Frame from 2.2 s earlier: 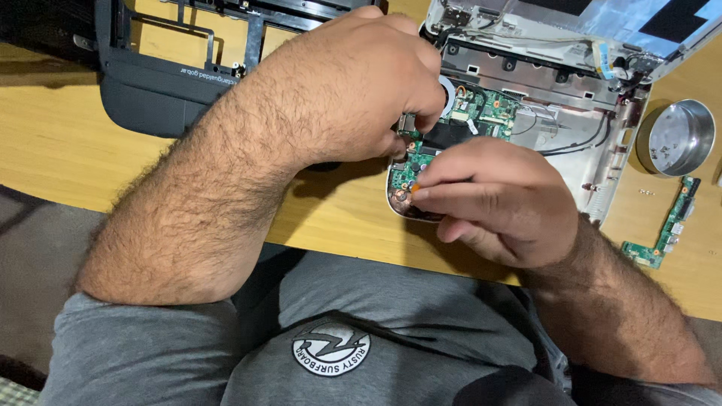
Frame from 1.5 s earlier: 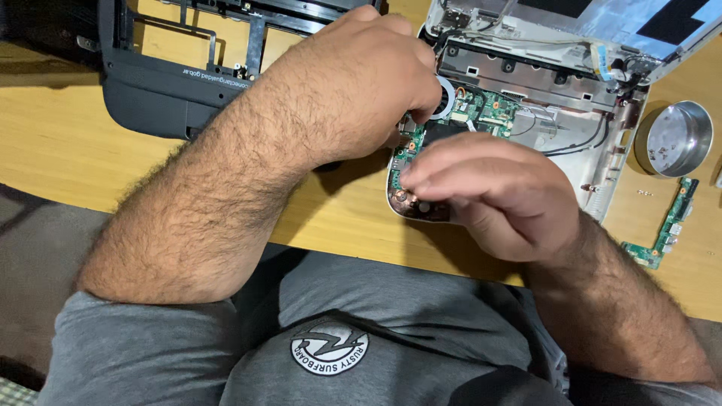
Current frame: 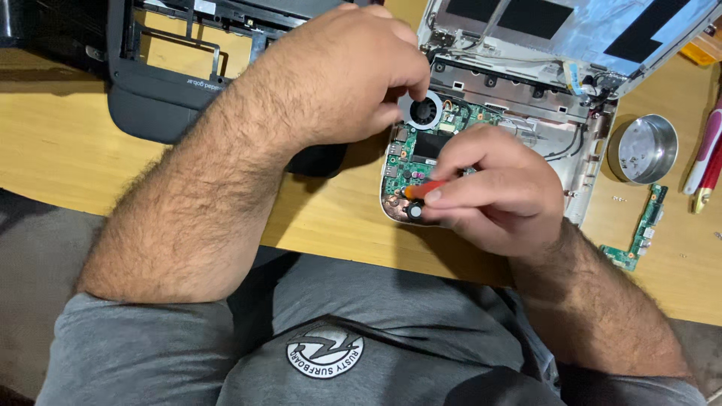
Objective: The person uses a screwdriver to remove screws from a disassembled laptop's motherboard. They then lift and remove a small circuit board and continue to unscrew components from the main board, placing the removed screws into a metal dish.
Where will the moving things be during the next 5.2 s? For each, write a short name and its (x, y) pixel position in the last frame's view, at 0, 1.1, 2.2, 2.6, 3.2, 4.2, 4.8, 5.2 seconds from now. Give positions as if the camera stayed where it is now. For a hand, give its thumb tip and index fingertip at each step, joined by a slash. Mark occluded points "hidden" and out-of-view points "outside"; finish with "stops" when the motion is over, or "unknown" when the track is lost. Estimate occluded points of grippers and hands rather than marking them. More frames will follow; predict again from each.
orange and red screwdriver: (426, 189) (411, 191) (412, 189) (412, 190) (442, 183) (427, 187) (461, 170) (466, 117)
left hand: (396, 115)/(411, 101) (389, 131)/(418, 112) (390, 145)/(417, 121) (387, 144)/(415, 124) (412, 136)/(431, 132) (394, 145)/(417, 129) (457, 182)/(435, 161) (472, 141)/(494, 122)
right hand: (428, 205)/(429, 195) (444, 200)/(421, 194) (430, 215)/(418, 186) (428, 205)/(419, 190) (466, 193)/(464, 175) (440, 203)/(434, 192) (477, 177)/(477, 166) (588, 149)/(563, 112)

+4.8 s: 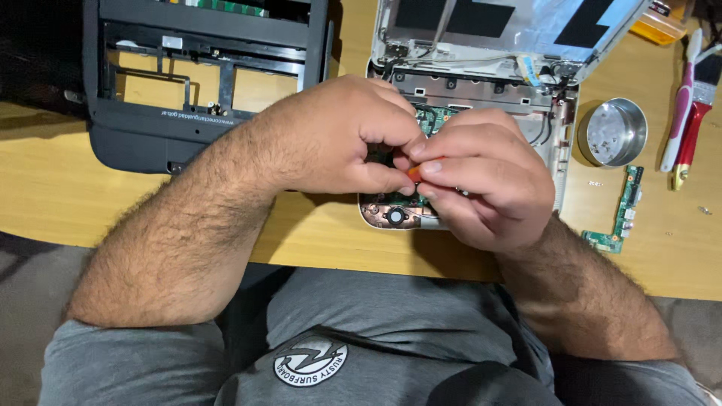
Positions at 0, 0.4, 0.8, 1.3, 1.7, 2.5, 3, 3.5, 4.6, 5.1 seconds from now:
orange and red screwdriver: (415, 174) (408, 124) (382, 64) (391, 82) (394, 88) (380, 65) (396, 80) (391, 45) (365, 91) (378, 102)
tiny silver screw: hidden hidden (453, 141) (456, 143) (447, 142) hidden hidden hidden hidden (671, 236)
left hand: (416, 185)/(391, 167) (417, 146)/(434, 126) (401, 97)/(404, 64) (414, 111)/(416, 78) (417, 116)/(422, 85) (397, 96)/(400, 76) (407, 115)/(417, 100) (411, 75)/(392, 62) (380, 107)/(374, 89) (395, 119)/(391, 96)
right hand: (429, 179)/(426, 168) (520, 143)/(497, 110) (478, 150)/(483, 119) (464, 147)/(469, 126) (461, 140)/(466, 135) (465, 134)/(471, 133) (494, 149)/(491, 145) (461, 195)/(456, 186) (700, 266)/(697, 265) (685, 252)/(684, 253)

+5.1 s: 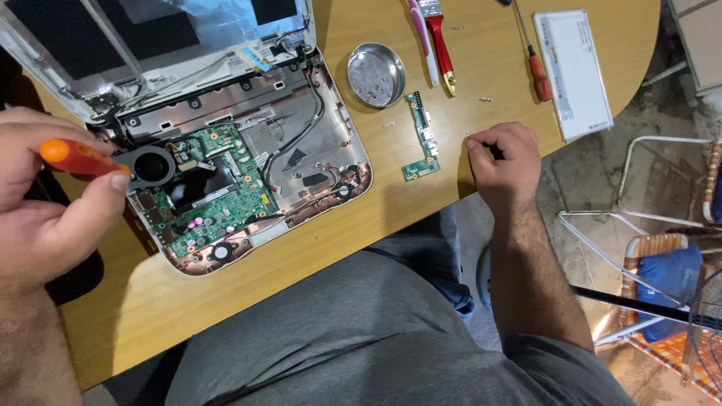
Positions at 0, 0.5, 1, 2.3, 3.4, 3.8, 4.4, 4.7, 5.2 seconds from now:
orange and red screwdriver: (86, 161) (85, 164) (95, 164) (165, 78) (144, 155) (129, 166) (72, 188) (63, 192) (64, 192)
left hand: (122, 168)/(100, 148) (126, 167)/(100, 150) (128, 168)/(109, 154) (39, 125)/(5, 102) (93, 187)/(88, 181) (72, 180)/(83, 167) (84, 172)/(60, 158) (72, 165)/(63, 164) (97, 177)/(72, 160)
right hand: (474, 142)/(473, 143) (484, 138)/(484, 138) (474, 137)/(477, 141) (163, 91)/(151, 40) (152, 163)/(124, 136) (135, 172)/(108, 149) (75, 167)/(51, 173) (80, 171)/(51, 176) (67, 173)/(64, 176)

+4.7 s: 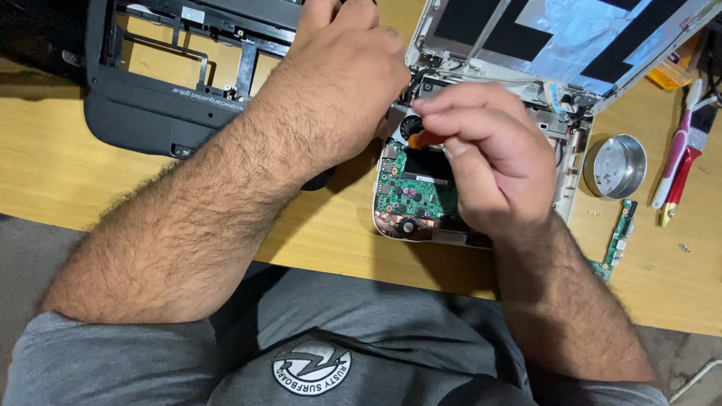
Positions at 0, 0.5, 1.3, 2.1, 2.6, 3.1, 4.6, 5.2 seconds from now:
left hand: (381, 104)/(378, 99) (382, 121)/(379, 98) (373, 103)/(379, 99) (380, 116)/(380, 100) (371, 112)/(374, 102) (401, 134)/(392, 100) (394, 119)/(389, 122) (390, 113)/(390, 118)
right hand: (451, 135)/(428, 125) (448, 133)/(434, 129) (455, 136)/(436, 129) (452, 149)/(443, 130) (446, 144)/(424, 132) (457, 141)/(440, 124) (434, 156)/(435, 144) (438, 150)/(430, 142)

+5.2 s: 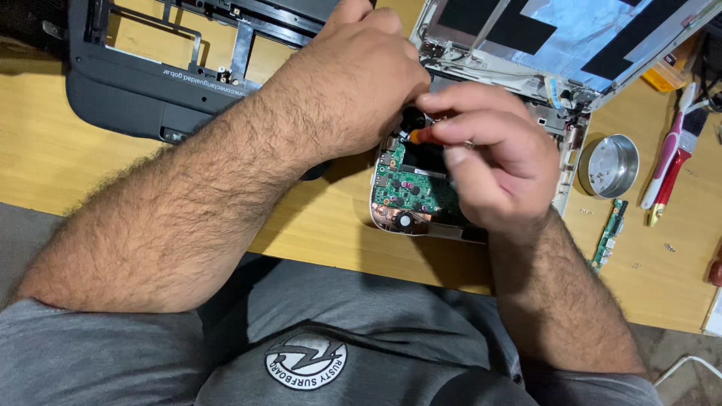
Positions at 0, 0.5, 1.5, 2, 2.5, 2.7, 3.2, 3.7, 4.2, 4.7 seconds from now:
orange and red screwdriver: (424, 135) (424, 133) hidden hidden hidden hidden hidden hidden hidden (461, 136)
left hand: (392, 104)/(392, 108) (389, 103)/(395, 108) (396, 142)/(403, 102) (391, 153)/(401, 107) (389, 141)/(410, 97) (387, 139)/(412, 96) (388, 139)/(403, 99) (385, 130)/(412, 95) (389, 142)/(417, 87) (397, 143)/(420, 88)
right hand: (444, 142)/(437, 133) (462, 132)/(436, 124) (459, 131)/(459, 87) (435, 133)/(435, 122) (437, 136)/(431, 111) (438, 143)/(432, 115) (421, 144)/(429, 113) (424, 141)/(425, 122) (500, 139)/(524, 138) (453, 143)/(489, 127)

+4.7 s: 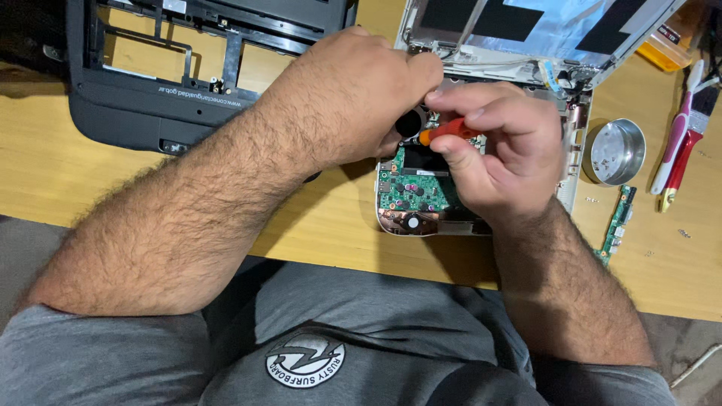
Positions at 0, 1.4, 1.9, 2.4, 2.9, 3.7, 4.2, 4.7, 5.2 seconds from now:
orange and red screwdriver: (447, 132) (433, 135) (432, 138) (428, 140) (424, 135) (501, 132) (478, 129) (460, 126) (445, 124)
left hand: (390, 142)/(409, 86) (388, 139)/(405, 82) (387, 137)/(404, 83) (388, 134)/(403, 85) (392, 133)/(405, 83) (386, 141)/(404, 89) (386, 147)/(403, 102) (386, 143)/(403, 99) (387, 138)/(396, 100)
right hand: (439, 139)/(474, 121) (439, 136)/(450, 125) (432, 149)/(445, 149) (431, 157)/(439, 139) (438, 149)/(437, 130) (474, 125)/(467, 112) (425, 146)/(429, 108) (423, 149)/(431, 114) (423, 146)/(432, 115)

